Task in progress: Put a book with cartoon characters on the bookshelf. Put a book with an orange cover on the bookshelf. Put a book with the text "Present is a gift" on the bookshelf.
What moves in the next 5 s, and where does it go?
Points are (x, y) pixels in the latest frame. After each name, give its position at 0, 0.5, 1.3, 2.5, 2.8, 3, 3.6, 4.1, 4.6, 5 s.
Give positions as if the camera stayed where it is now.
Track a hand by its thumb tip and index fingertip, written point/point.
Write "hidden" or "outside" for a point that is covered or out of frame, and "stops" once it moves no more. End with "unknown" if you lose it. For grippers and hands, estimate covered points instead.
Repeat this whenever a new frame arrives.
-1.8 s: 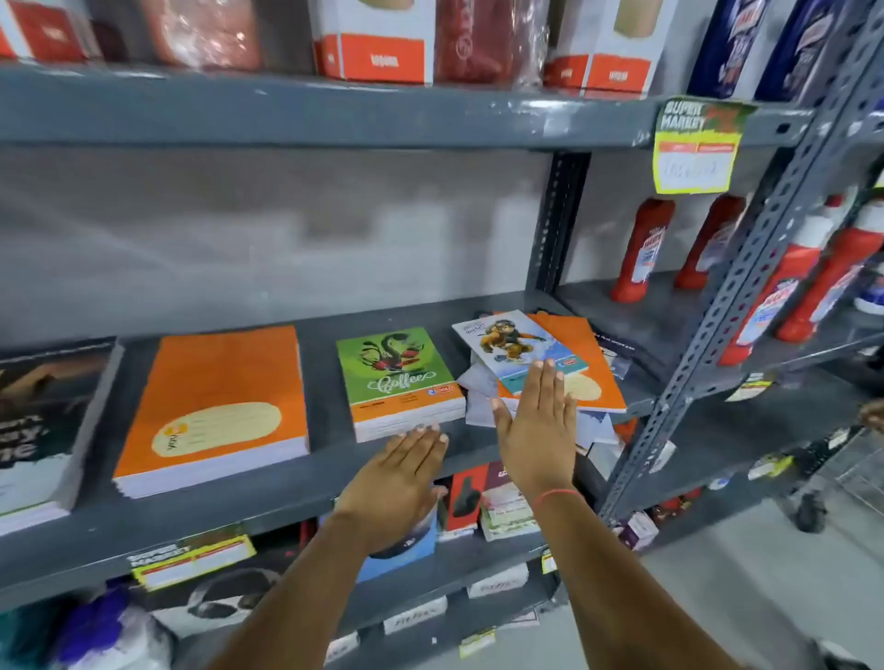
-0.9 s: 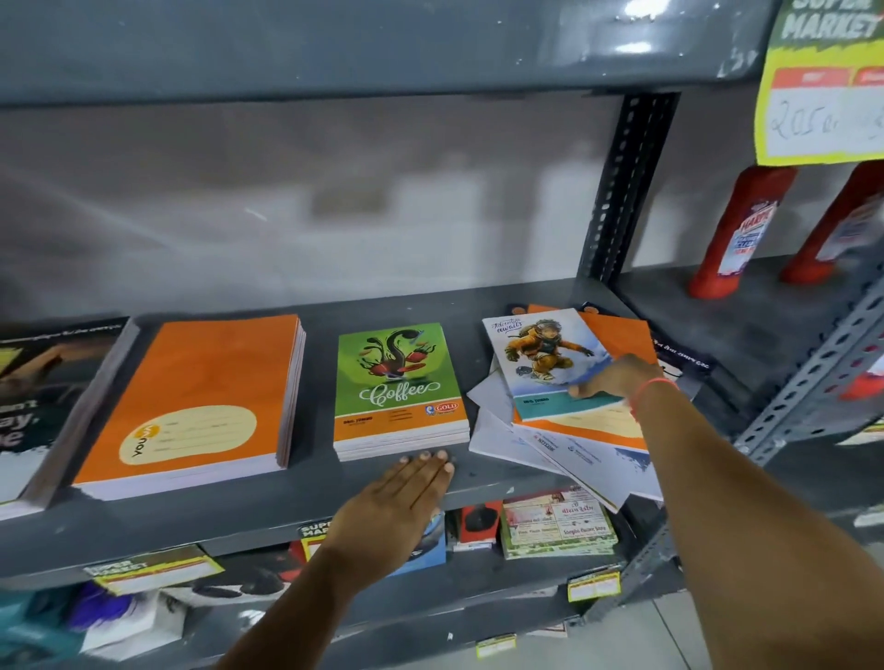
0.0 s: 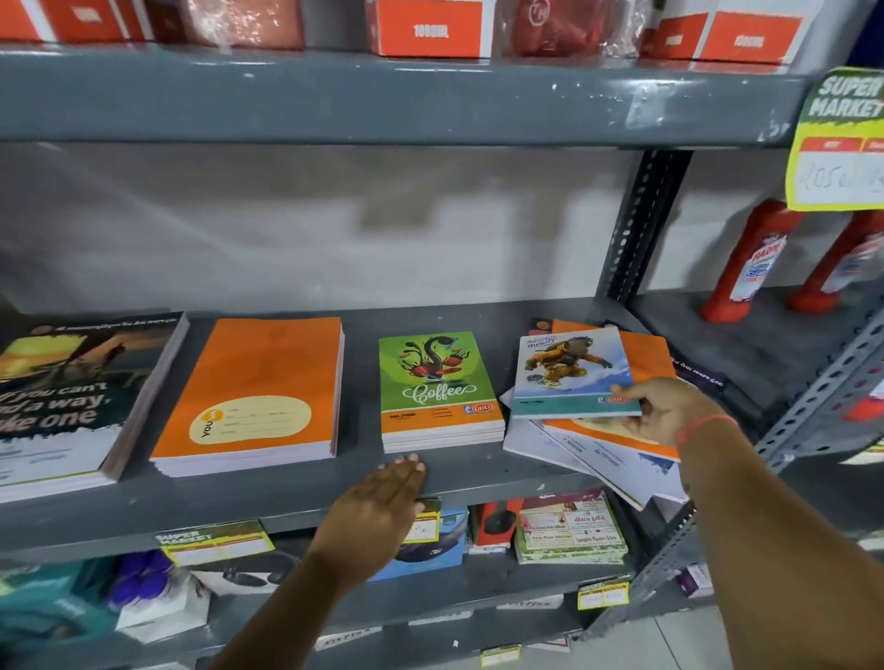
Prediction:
cartoon monkey notebook: (572, 369) (445, 359) (435, 384) stops
orange notebook: (644, 365) (644, 365) (611, 379) (444, 311) (266, 355) (249, 381) (259, 388) stops
"Present is a gift" notebook: (628, 463) (628, 463) (628, 463) (628, 463) (628, 463) (628, 463) (628, 463) (655, 400) (673, 386) (482, 354)
left hand: (421, 494)/(420, 482) (393, 493)/(398, 491) (509, 518)/(521, 489) (380, 344)/(392, 339) (192, 394)/(198, 384) (172, 425)/(184, 432) (364, 382)/(372, 376) (540, 399)/(523, 390) (550, 369)/(556, 366) (372, 366)/(367, 351)
right hand: (611, 400)/(615, 398) (488, 383)/(491, 379) (649, 429)/(659, 424) (494, 358)/(517, 343) (324, 397)/(336, 386) (295, 425)/(316, 418) (488, 373)/(492, 381) (653, 462)/(659, 461) (682, 440)/(695, 442) (530, 378)/(550, 380)

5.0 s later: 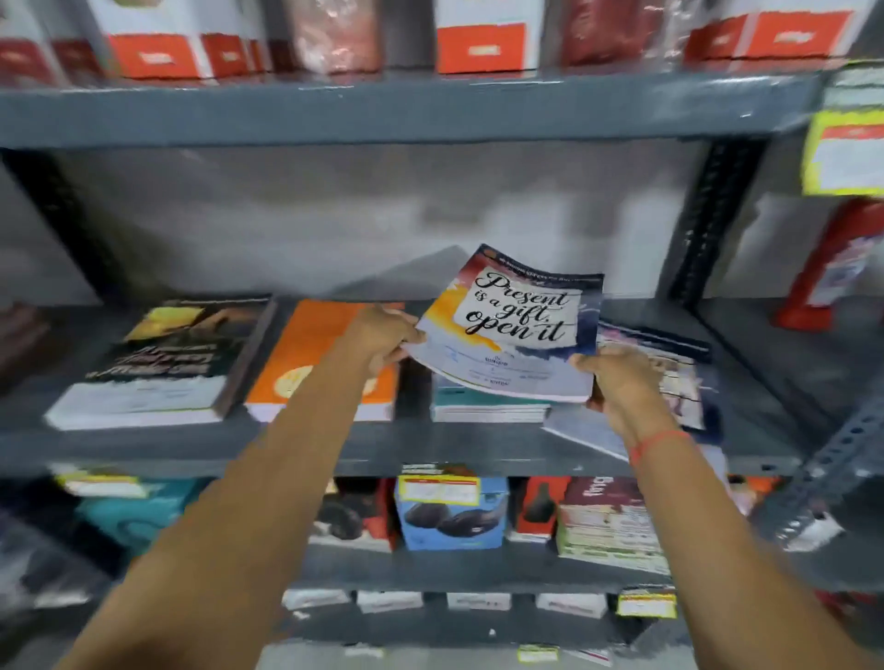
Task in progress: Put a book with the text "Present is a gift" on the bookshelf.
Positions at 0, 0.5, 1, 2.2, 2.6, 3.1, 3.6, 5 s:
"Present is a gift" notebook: (514, 322) (137, 331) (132, 364) (289, 317) (289, 317) (289, 317) (289, 317) hidden
"Present is a gift" notebook: (670, 394) (670, 394) (670, 394) (664, 391) (686, 395) (623, 343) (133, 303) (81, 355)
stack of large dark-covered notebooks: (173, 359) (173, 359) (173, 359) (173, 359) (173, 359) (173, 359) (173, 359) (151, 436)
left hand: (424, 339)/(421, 324) (47, 375)/(43, 367) (46, 411)/(44, 408) (573, 417)/(564, 423) (586, 430)/(573, 426) (537, 377)/(541, 373) (131, 360)/(112, 355) (17, 362)/(77, 365)
right hand: (567, 360)/(584, 361) (203, 357)/(200, 361) (191, 389)/(232, 377) (700, 470)/(710, 469) (743, 468)/(740, 462) (696, 405)/(707, 400) (305, 344)/(294, 340) (172, 347)/(182, 347)

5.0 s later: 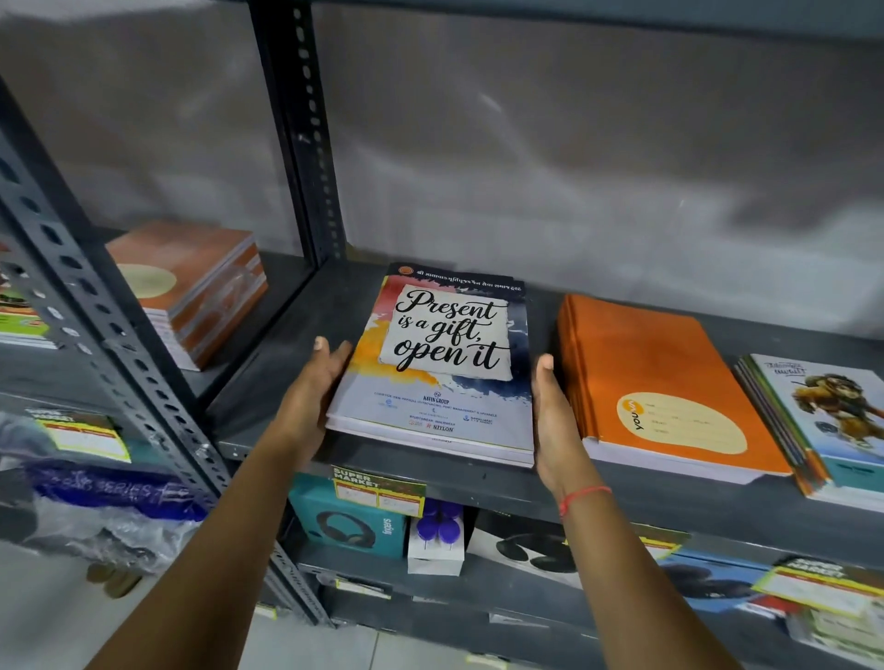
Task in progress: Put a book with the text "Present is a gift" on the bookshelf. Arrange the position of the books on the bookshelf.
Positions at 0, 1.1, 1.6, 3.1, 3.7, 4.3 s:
stack of large dark-covered notebooks: (431, 442) (431, 430) (434, 426) (433, 419) (398, 415) (398, 415)
left hand: (325, 337)/(354, 342) (355, 436)/(344, 369) (355, 428)/(343, 372) (358, 406)/(349, 376) (601, 436)/(580, 399) (600, 436)/(583, 407)
right hand: (534, 355)/(500, 345) (486, 445)/(523, 383) (494, 444)/(525, 389) (557, 420)/(568, 383) (746, 454)/(759, 421) (743, 465)/(750, 427)

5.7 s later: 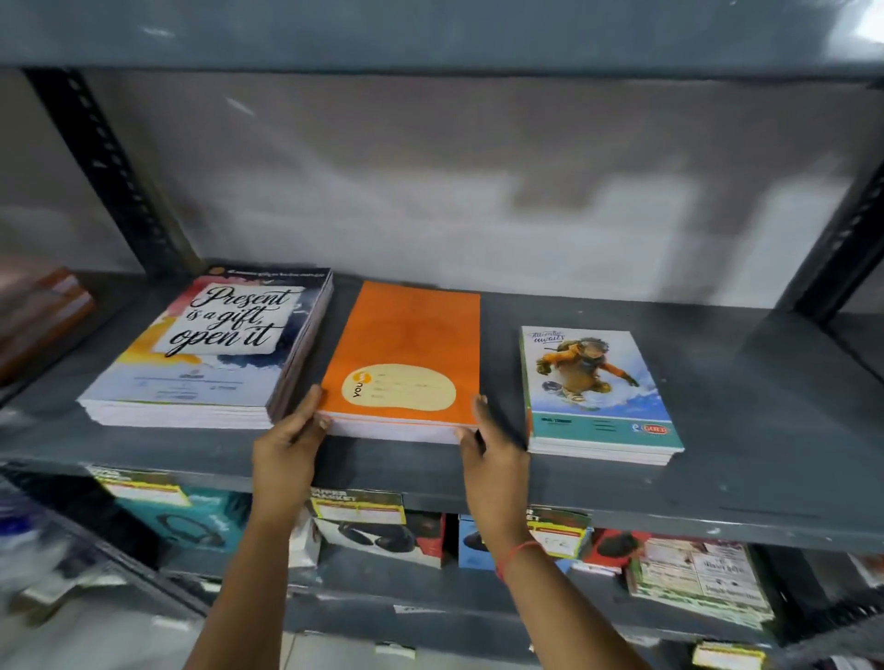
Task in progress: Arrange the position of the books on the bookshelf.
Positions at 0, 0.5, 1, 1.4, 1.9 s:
left hand: (327, 420)/(315, 389) (323, 417)/(315, 386) (549, 439)/(524, 396) (539, 431)/(523, 396) (534, 434)/(523, 407)
right hand: (455, 428)/(473, 389) (460, 427)/(476, 390) (679, 431)/(693, 406) (655, 447)/(668, 409) (659, 443)/(664, 409)

